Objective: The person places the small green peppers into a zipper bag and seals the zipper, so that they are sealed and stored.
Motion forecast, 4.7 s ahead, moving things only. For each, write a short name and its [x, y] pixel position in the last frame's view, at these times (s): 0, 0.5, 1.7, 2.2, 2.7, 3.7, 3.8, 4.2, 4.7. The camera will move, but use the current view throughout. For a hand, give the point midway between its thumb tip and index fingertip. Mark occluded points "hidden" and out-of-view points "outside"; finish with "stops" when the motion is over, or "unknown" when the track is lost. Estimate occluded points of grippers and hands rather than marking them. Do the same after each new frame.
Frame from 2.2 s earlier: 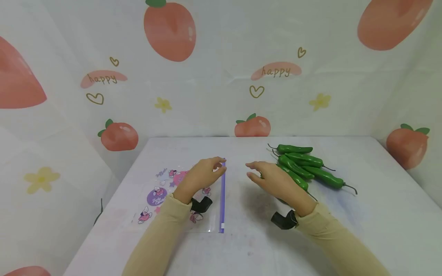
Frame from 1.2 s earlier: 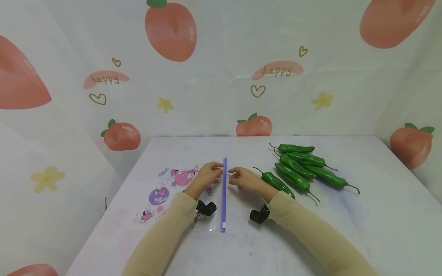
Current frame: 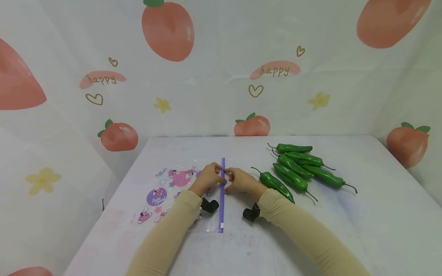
clear zipper bag with purple zip: [180, 196] [180, 195] [180, 194] [180, 194] [185, 192] [190, 191] [190, 191] [184, 191] [183, 193]
left hand: [222, 176] [220, 176] [219, 182] [217, 181] [209, 169] [203, 160] [204, 161] [212, 174] [214, 177]

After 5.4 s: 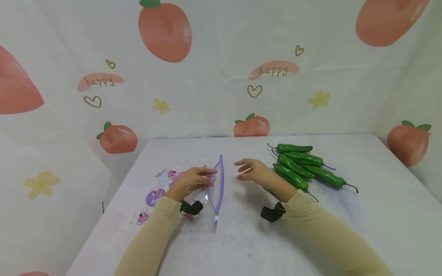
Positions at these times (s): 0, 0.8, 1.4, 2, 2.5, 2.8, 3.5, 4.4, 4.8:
right hand: [234, 171] [264, 162] [272, 169] [273, 180] [274, 184] [274, 185] [275, 186] stops

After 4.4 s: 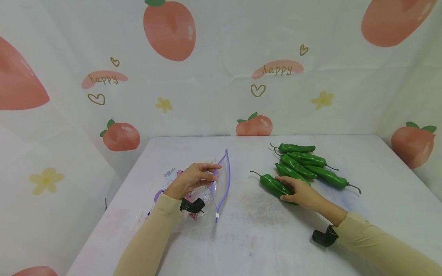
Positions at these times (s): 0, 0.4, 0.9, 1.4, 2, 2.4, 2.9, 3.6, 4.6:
green pepper: [277, 188] [278, 188] [278, 186] [279, 180] [277, 174] [275, 173] [268, 176] [260, 182] [252, 186]
right hand: [277, 188] [278, 189] [279, 188] [281, 180] [279, 173] [277, 172] [271, 176] [262, 182] [254, 185]

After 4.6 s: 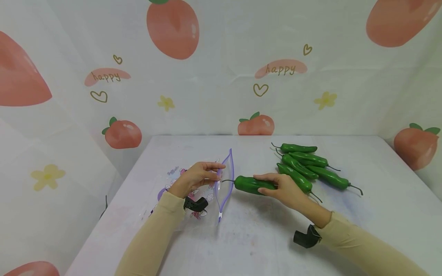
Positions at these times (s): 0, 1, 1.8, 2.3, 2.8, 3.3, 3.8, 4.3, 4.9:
green pepper: [254, 186] [248, 187] [241, 189] [235, 191] [231, 193] [227, 195] [223, 197] stops
right hand: [255, 185] [247, 188] [245, 189] [242, 189] [240, 192] [236, 193] [232, 197] stops

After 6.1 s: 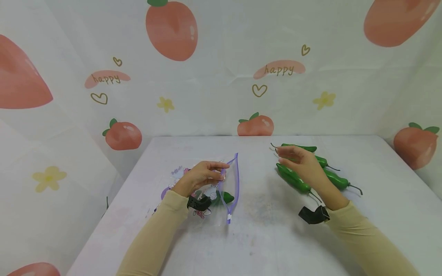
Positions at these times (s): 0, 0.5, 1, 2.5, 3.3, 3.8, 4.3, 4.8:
green pepper: [294, 179] [294, 179] [294, 179] [291, 179] [291, 179] [290, 178] [289, 172] [286, 170]
right hand: [277, 155] [289, 159] [293, 168] [292, 182] [293, 181] [292, 179] [292, 174] [288, 171]

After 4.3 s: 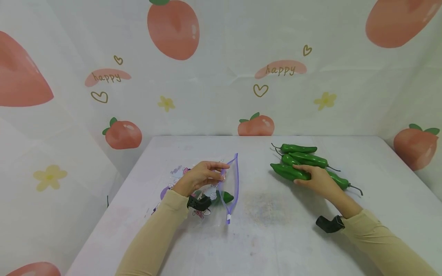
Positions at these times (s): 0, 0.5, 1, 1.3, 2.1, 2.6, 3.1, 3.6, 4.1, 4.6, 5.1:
green pepper: [290, 172] [287, 170] [283, 171] [279, 173] [267, 181] [260, 187] [254, 193] [250, 196] [245, 199] [238, 197] [233, 195]
right hand: [293, 174] [289, 171] [285, 172] [281, 175] [269, 183] [262, 189] [256, 195] [254, 199] [251, 202] [248, 198] [244, 196]

